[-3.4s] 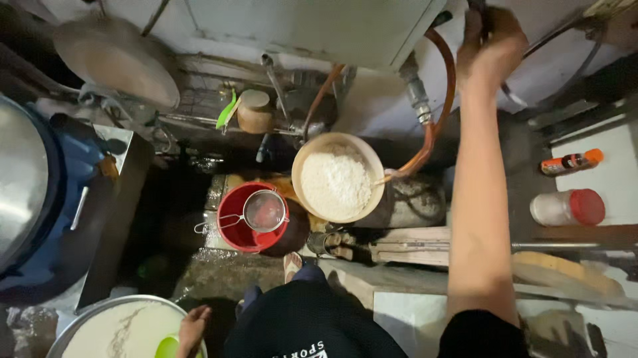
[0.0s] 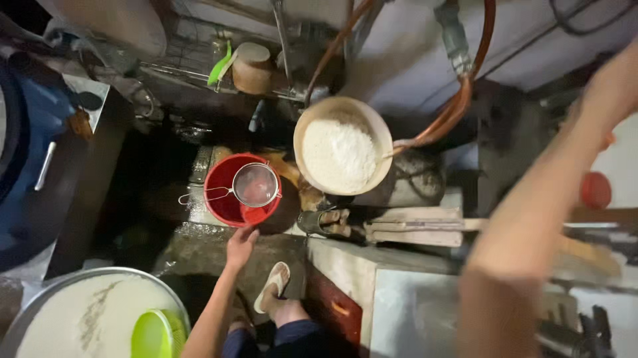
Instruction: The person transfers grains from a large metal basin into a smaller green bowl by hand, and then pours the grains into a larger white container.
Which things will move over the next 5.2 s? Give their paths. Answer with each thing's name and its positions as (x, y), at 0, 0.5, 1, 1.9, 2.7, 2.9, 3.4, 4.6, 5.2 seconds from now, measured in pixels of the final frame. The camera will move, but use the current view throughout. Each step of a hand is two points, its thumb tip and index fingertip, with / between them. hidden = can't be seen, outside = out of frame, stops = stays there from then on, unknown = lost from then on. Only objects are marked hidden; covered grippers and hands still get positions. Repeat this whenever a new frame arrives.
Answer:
red plastic bucket: (242, 190) (242, 190) (242, 190) (258, 193) (288, 188) (289, 187) (288, 192) stops
metal mesh strainer: (254, 185) (254, 185) (254, 185) (254, 185) (254, 185) (254, 185) (271, 187) (289, 190) (291, 189)
left hand: (258, 232)/(255, 228) (218, 307)/(210, 307) (232, 288)/(229, 286) (249, 230)/(231, 216) (264, 180)/(270, 173) (267, 187)/(272, 179) (279, 190)/(278, 186) (252, 218)/(251, 205) (263, 207)/(260, 193)

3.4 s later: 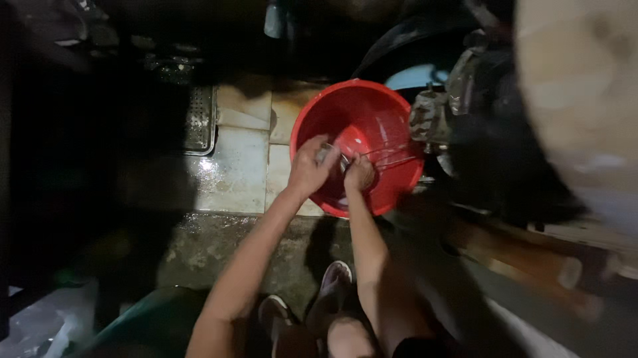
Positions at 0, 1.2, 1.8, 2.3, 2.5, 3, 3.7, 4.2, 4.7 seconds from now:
red plastic bucket: (358, 148) (358, 148) (349, 159) stops
metal mesh strainer: (334, 157) (374, 156) (373, 150) stops
left hand: (339, 151)/(333, 142) (291, 209)/(287, 184) (307, 183)/(299, 157) (311, 182)/(284, 158) (443, 165)/(432, 102) (501, 19)/outside (524, 31)/(509, 52) (509, 59)/(520, 71) (467, 99)/(461, 90)
right hand: (360, 151)/(357, 163) (339, 237)/(349, 220) (359, 250)/(367, 237) (495, 335)/(495, 303) outside outside unknown

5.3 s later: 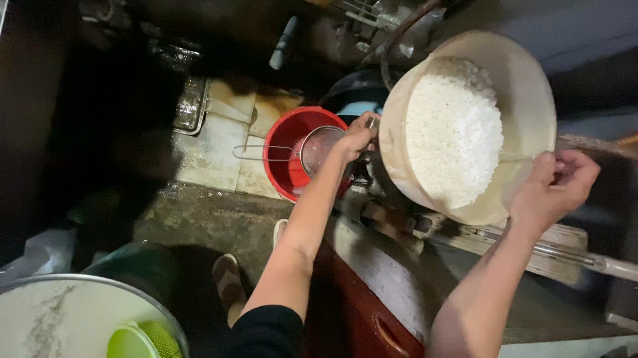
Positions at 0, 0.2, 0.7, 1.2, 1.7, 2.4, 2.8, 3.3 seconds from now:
orange water hose: (626, 140) (626, 140) (626, 140) (626, 140) (626, 140) (627, 157) (635, 154) (605, 156)
left hand: (384, 135)/(385, 124) (393, 129)/(386, 125) (389, 130)/(385, 132) (376, 128)/(371, 111) (458, 90)/(470, 74) (501, 140)/(504, 131) (504, 137)/(498, 114) (492, 140)/(508, 125)
right hand: (551, 164)/(560, 163) (554, 164)/(562, 160) (554, 160)/(560, 156) (547, 158)/(553, 145) (568, 137)/(559, 134) (592, 163)/(612, 156) (585, 162)/(619, 153) (585, 156)/(603, 151)

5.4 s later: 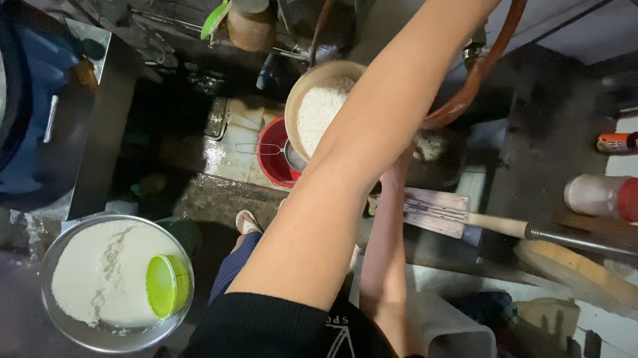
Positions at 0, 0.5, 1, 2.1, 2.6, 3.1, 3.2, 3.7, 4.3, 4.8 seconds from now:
red plastic bucket: (280, 151) (280, 151) (280, 151) (280, 151) (280, 151) (280, 151) (280, 151) (294, 153) (301, 148) (301, 148)
orange water hose: (439, 119) (439, 119) (436, 130) (400, 132) (412, 140) (416, 147) (410, 144) (419, 145) stops
right hand: (383, 129)/(391, 132) (395, 124)/(398, 125) (405, 134)/(410, 132) (378, 139)/(382, 138) (406, 132)/(411, 135) (415, 137)/(419, 136) (413, 137)/(421, 134) (426, 141)/(428, 137) (430, 139)/(432, 134) (410, 138)/(417, 139)

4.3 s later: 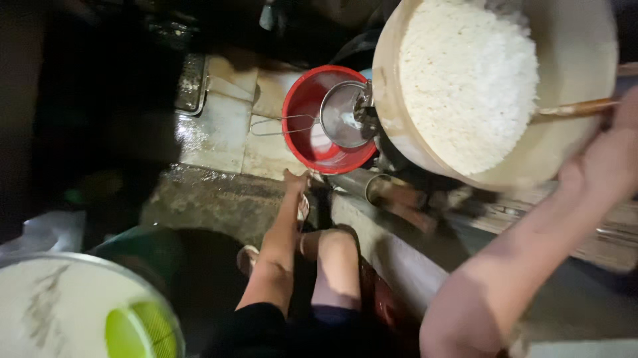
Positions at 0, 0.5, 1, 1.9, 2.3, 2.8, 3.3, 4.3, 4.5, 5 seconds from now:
orange water hose: (593, 107) outside outside outside outside outside outside hidden hidden hidden
large metal basin: (80, 316) (80, 316) (80, 316) (80, 316) (80, 316) (80, 316) (80, 316) (80, 316) (80, 316) (84, 330)
left hand: (311, 168)/(283, 167) (227, 223)/(216, 231) (421, 155)/(404, 89) (421, 162)/(409, 101) (420, 160)/(419, 117) (479, 80)/(480, 35) (369, 113)/(372, 85) outside outside outside
right hand: (628, 96)/(617, 87) (625, 93)/outside (604, 65)/(613, 53) (610, 100)/(618, 101) (632, 79)/outside (636, 87)/outside (627, 102)/outside (195, 279)/(204, 276) (189, 274)/(194, 277) (196, 264)/(194, 272)

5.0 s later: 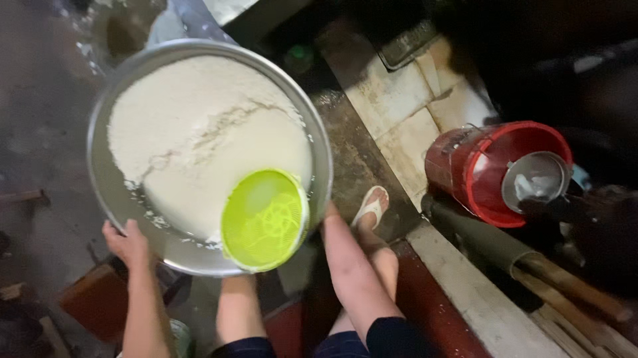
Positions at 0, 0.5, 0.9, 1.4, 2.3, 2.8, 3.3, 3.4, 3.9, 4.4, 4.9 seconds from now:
large metal basin: (209, 159) (242, 165) (308, 178) (349, 177) (369, 182) stops
green plastic colander bowl: (263, 219) (263, 219) (263, 219) (263, 219) (369, 234) (425, 216) (400, 194) (399, 196) (408, 197) (394, 229) (433, 291)
left hand: (132, 227)/(111, 222) (167, 230)/(143, 225) (226, 242)/(207, 235) (263, 232)/(244, 224) (303, 174)/(294, 151) (313, 122)/(304, 121) (390, 188)/(362, 171) (393, 196)/(369, 176) (379, 143)/(356, 137) (402, 232)/(391, 212) (332, 219)/(330, 213)
right hand: (313, 185)/(303, 188) (341, 199)/(334, 197) (390, 211)/(383, 205) (433, 198)/(426, 188) (387, 259)/(422, 251) (398, 227)/(445, 231) (416, 203)/(442, 191) (420, 207)/(442, 198) (431, 203)/(456, 198) (448, 257)/(439, 236) (517, 340)/(492, 305)

